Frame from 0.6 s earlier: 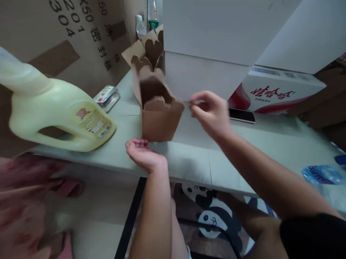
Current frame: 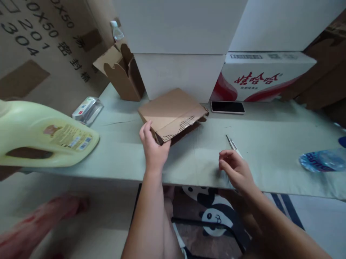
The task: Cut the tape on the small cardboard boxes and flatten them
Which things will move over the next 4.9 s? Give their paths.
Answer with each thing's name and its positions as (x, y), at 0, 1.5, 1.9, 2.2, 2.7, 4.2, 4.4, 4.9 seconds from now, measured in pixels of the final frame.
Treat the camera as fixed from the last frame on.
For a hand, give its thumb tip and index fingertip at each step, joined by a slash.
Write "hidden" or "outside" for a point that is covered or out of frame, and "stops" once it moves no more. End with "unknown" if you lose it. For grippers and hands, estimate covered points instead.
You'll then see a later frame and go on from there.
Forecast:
small brown cardboard box with yellowish tape: (173, 115) (198, 140) (197, 159) (205, 151) (204, 156) (189, 158) (189, 158) (194, 145)
white utility knife: (234, 145) (234, 145) (234, 145) (234, 145) (234, 145) (241, 151) (234, 150) (318, 147)
left hand: (166, 135)/(152, 123) (205, 165)/(196, 180) (164, 140)/(172, 128) (186, 142)/(188, 139) (189, 139)/(196, 134) (186, 137)/(181, 128) (187, 137)/(182, 128) (186, 132)/(181, 127)
right hand: (218, 160)/(218, 156) (249, 172)/(248, 162) (283, 167)/(266, 171) (262, 159)/(282, 138) (264, 169)/(253, 161) (243, 158)/(239, 146) (239, 158)/(237, 150) (299, 175)/(312, 152)

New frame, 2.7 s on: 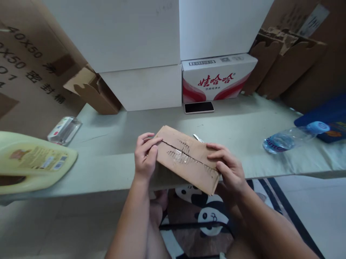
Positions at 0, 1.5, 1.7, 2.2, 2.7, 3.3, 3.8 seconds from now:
small brown cardboard box with yellowish tape: (185, 158) (175, 163) (175, 163) (180, 152) (180, 150) (180, 152) (181, 153)
white utility knife: (198, 138) (208, 148) (208, 148) (239, 137) (231, 178) (234, 178) (244, 176)
left hand: (154, 145)/(161, 139) (152, 143)/(148, 136) (152, 143)/(149, 135) (152, 139)/(148, 135) stops
right hand: (216, 162)/(208, 155) (209, 154)/(207, 144) (211, 155)/(211, 147) (230, 163)/(237, 141) (226, 178)/(217, 176) (226, 175)/(220, 178) (239, 175)/(234, 176)

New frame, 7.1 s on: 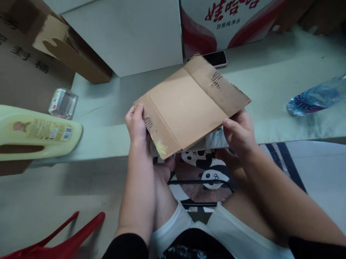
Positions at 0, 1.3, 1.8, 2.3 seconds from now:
small brown cardboard box with yellowish tape: (189, 106) (190, 106) (192, 114) (177, 101)
left hand: (142, 101)/(141, 111) (141, 103)/(146, 104) unknown
right hand: (223, 121)/(224, 100) (234, 108)/(224, 110) (241, 108)/(233, 112) (236, 105)/(241, 93)

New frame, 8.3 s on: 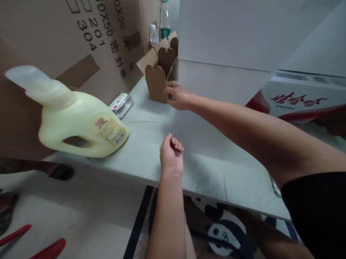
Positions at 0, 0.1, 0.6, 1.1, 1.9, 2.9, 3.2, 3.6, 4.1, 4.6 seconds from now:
small brown cardboard box with clear tape: (159, 76) (156, 79) (161, 97) (275, 175) (307, 186) (292, 168) (299, 189) (273, 181) (270, 180) (271, 180)
white utility knife: (276, 187) (276, 187) (276, 187) (276, 187) (276, 187) (276, 187) (276, 187) (269, 168) (340, 180) outside
left hand: (171, 135)/(172, 145) (166, 135)/(168, 146) (152, 143)/(155, 150) (205, 141)/(222, 140) (237, 149)/(247, 147) (244, 163)/(234, 168) (242, 151)/(228, 137) (241, 150)/(229, 139) stops
right hand: (169, 100)/(164, 95) (162, 91)/(159, 87) (180, 107)/(177, 108) (291, 187)/(306, 178) (328, 204)/(309, 182) (320, 193)/(305, 182) (321, 200)/(299, 185) (278, 182)/(278, 166) outside/(342, 178) outside

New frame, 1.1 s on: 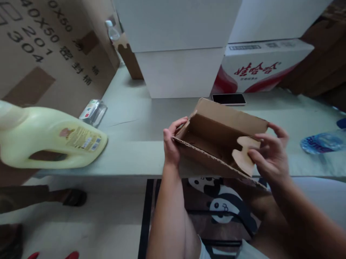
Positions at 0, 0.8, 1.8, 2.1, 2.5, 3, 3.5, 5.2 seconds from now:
small brown cardboard box with clear tape: (219, 142) (253, 146) (245, 134) (246, 149) (233, 149) (231, 148) (231, 148) (235, 150)
white utility knife: (246, 145) (246, 145) (246, 145) (246, 145) (243, 139) (284, 134) (338, 180) (280, 136)
left hand: (159, 128)/(184, 124) (201, 128)/(209, 125) (214, 140)/(209, 147) (204, 129)/(194, 120) (204, 129)/(195, 122) (204, 129)/(194, 122) (203, 129)/(195, 122) (201, 126)/(198, 122)
right hand: (248, 150)/(257, 139) (277, 156)/(265, 143) (270, 149)/(260, 143) (269, 154)/(254, 147) (249, 150)/(249, 136) (292, 138)/(285, 132) (321, 179)/(316, 184) (271, 146)/(264, 137)

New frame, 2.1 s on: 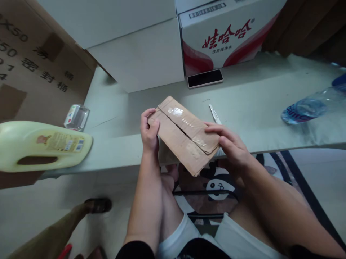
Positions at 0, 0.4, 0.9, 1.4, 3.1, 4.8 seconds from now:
white utility knife: (215, 116) (216, 122) (234, 112) (243, 157) (236, 114) hidden
left hand: (157, 120)/(152, 111) (158, 119)/(154, 113) (159, 120)/(153, 114) (158, 120)/(153, 113) (152, 118)/(155, 113) (156, 113)/(149, 124)
right hand: (218, 136)/(207, 130) (221, 132)/(224, 117) (240, 116)/(235, 109) (231, 158)/(225, 164) (227, 127)/(224, 118) unknown

